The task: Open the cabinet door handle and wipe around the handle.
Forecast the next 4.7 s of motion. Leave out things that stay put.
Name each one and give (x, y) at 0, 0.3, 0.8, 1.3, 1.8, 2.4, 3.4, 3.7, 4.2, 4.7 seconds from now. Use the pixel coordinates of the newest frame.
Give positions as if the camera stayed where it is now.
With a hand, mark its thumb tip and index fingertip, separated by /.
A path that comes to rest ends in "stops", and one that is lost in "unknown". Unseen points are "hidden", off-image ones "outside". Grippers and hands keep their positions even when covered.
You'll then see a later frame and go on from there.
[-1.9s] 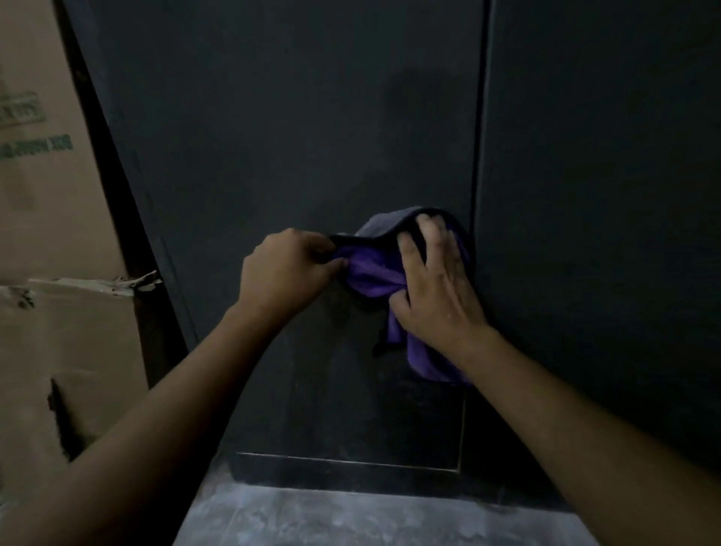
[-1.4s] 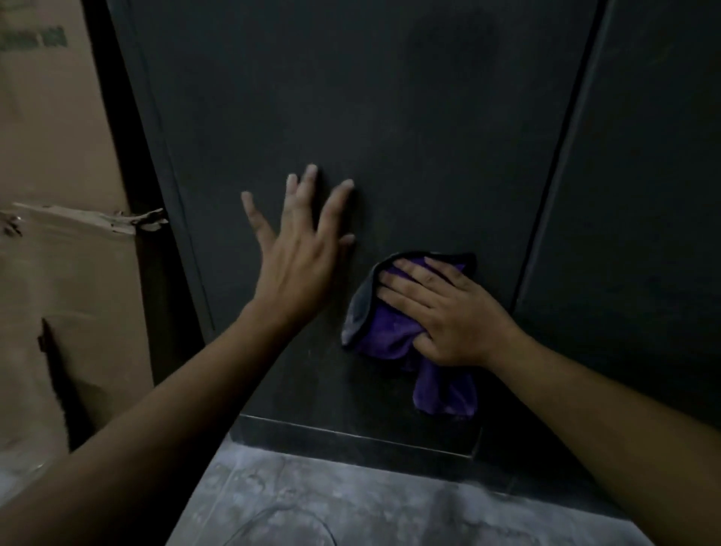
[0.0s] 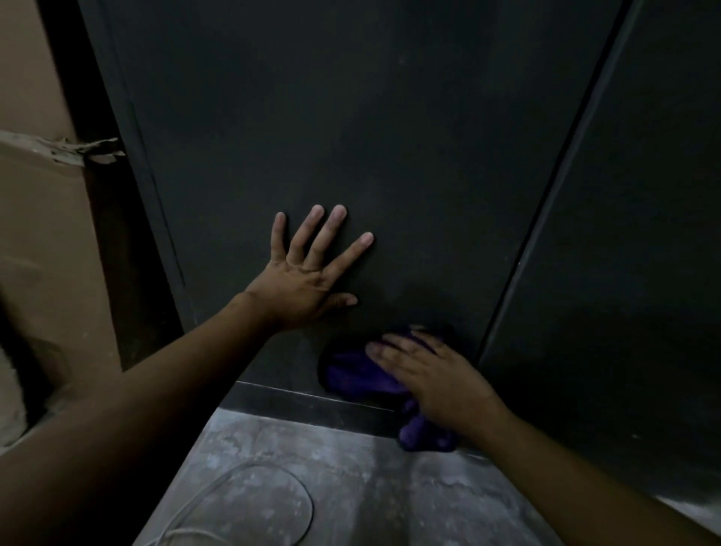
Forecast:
purple and gray cleaning rag: (385, 377) (368, 387) (340, 415) (281, 384) (277, 399) (231, 410) (392, 425) (355, 354) (299, 422) (355, 437)
left hand: (355, 295)/(363, 231) (355, 293)/(363, 230) (274, 284)/(281, 233) (267, 283)/(280, 238) (264, 279)/(278, 238) (262, 282)/(277, 237) (265, 286)/(280, 242) (270, 286)/(281, 239) (274, 288)/(275, 247) (282, 332)/(287, 296)
right hand: (421, 419)/(385, 349) (393, 389)/(355, 345) (341, 402)/(318, 382) (305, 391)/(277, 342) (281, 395)/(271, 360) (233, 427)/(232, 370) (406, 427)/(374, 381) (373, 355)/(338, 319) (313, 424)/(294, 394) (358, 429)/(336, 407)

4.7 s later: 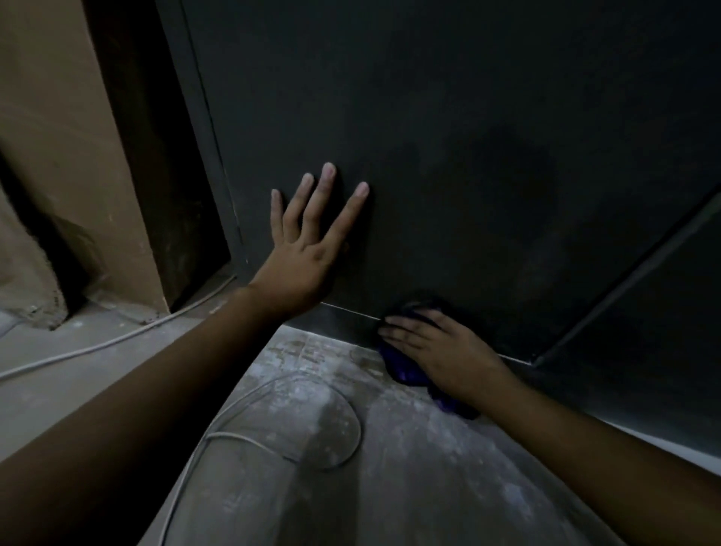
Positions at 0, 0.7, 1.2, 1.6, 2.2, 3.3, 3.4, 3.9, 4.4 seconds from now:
purple and gray cleaning rag: (413, 367) (330, 346) (331, 358) (259, 338) (444, 368) (556, 417) (534, 410) (518, 416) (500, 416)
left hand: (345, 235)/(355, 187) (279, 255)/(317, 222) (258, 263)/(313, 238) (255, 276)/(305, 247) (316, 274)/(369, 240) (622, 319)/(697, 293) (619, 317)/(696, 292) (620, 316)/(697, 289) (626, 315)/(697, 286)
right hand: (419, 359)/(392, 332) (338, 336)/(308, 304) (351, 365)/(331, 331) (259, 318)/(239, 291) (483, 390)/(440, 338) (584, 409)/(537, 375) (566, 409)/(526, 375) (519, 404)/(489, 368) (525, 429)/(501, 389)

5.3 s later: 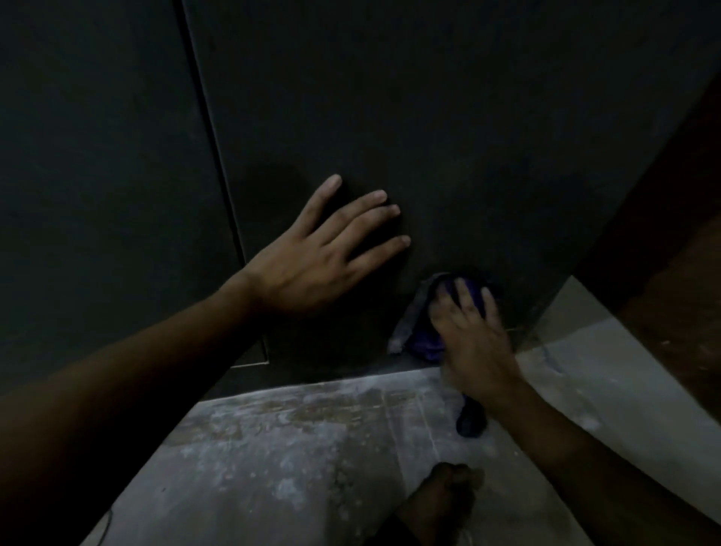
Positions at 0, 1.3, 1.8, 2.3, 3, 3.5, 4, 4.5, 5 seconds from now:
purple and gray cleaning rag: (430, 335) (442, 325) (500, 276) (567, 220) (474, 301) (440, 376) (461, 375) (407, 387) (427, 280)
left hand: (362, 257)/(396, 221) (402, 168)/(451, 102) (410, 168)/(457, 105) (414, 170)/(455, 102) (415, 165)/(459, 98) (415, 182)/(461, 116) (410, 202)/(469, 137) (410, 236)/(465, 192) (399, 197)/(424, 173)
right hand: (453, 378)/(433, 316) (462, 288)/(468, 259) unknown

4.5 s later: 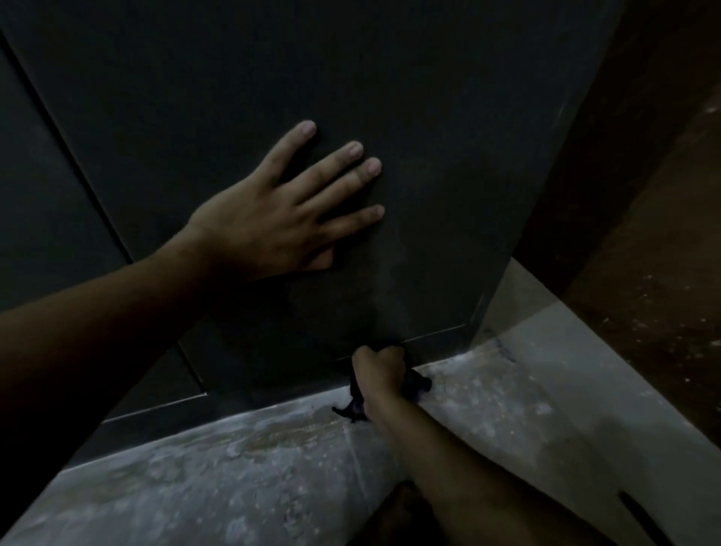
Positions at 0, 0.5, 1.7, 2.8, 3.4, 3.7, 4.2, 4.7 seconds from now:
purple and gray cleaning rag: (360, 400) (356, 290) hidden hidden hidden hidden hidden hidden
left hand: (331, 247)/(378, 197) (301, 210)/(331, 182) unknown
right hand: (359, 356)/(377, 352) (262, 295)/(309, 229) unknown

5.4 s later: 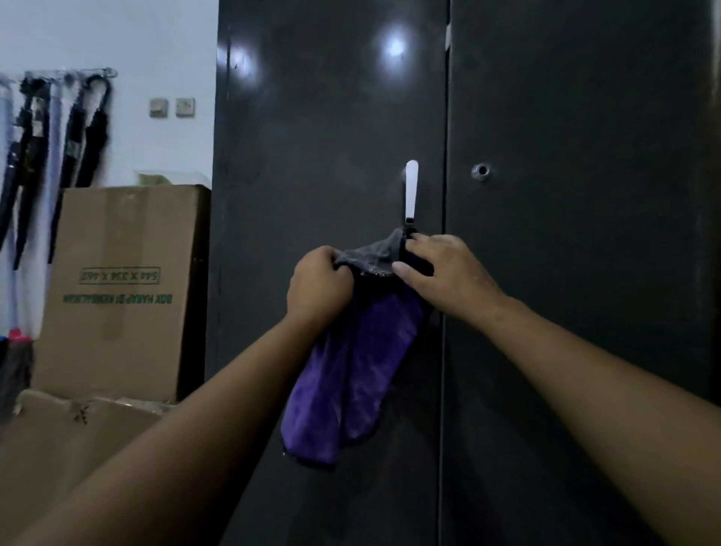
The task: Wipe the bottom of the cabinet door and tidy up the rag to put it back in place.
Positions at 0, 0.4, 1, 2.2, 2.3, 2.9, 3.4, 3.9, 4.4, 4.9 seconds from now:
purple and gray cleaning rag: (355, 338) (406, 362) (427, 404) (385, 454) (389, 438) (428, 463) (417, 466) (426, 376) (406, 363) (412, 353)
left hand: (337, 269)/(347, 272) (387, 270)/(411, 268) (454, 339)/(417, 259) (366, 381)/(381, 366) (367, 375)/(381, 362) (433, 407)/(415, 387) (401, 393)/(398, 381) (385, 368)/(372, 363) (378, 381)/(371, 327) (369, 384)/(371, 327)
right hand: (395, 263)/(402, 240) (386, 323)/(408, 289) (443, 303)/(419, 277) (400, 391)/(387, 357) (402, 379)/(400, 361) (428, 390)/(420, 374) (416, 431)/(419, 415) (428, 353)/(415, 343) (394, 339)/(388, 334) (403, 322)/(400, 318)

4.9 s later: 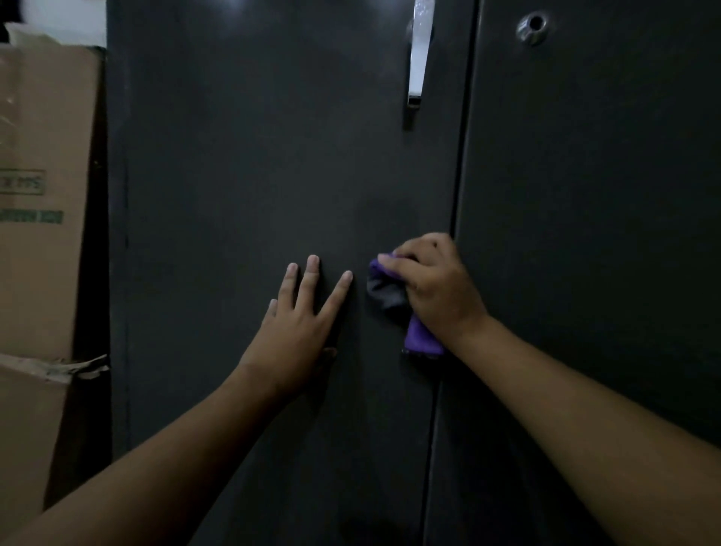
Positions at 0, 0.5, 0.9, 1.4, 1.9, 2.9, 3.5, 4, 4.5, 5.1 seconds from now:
purple and gray cleaning rag: (403, 306) (406, 298) (426, 295) (389, 317) (286, 394) outside outside outside outside outside
left hand: (340, 347)/(346, 266) (374, 324)/(357, 251) (411, 275)/(399, 249) (353, 214)/(359, 190) (208, 290)/(202, 270) outside outside outside outside outside
right hand: (393, 260)/(389, 256) (402, 251)/(400, 252) (432, 266)/(406, 243) (388, 250)/(382, 234) (293, 331)/(297, 298) outside outside outside outside outside

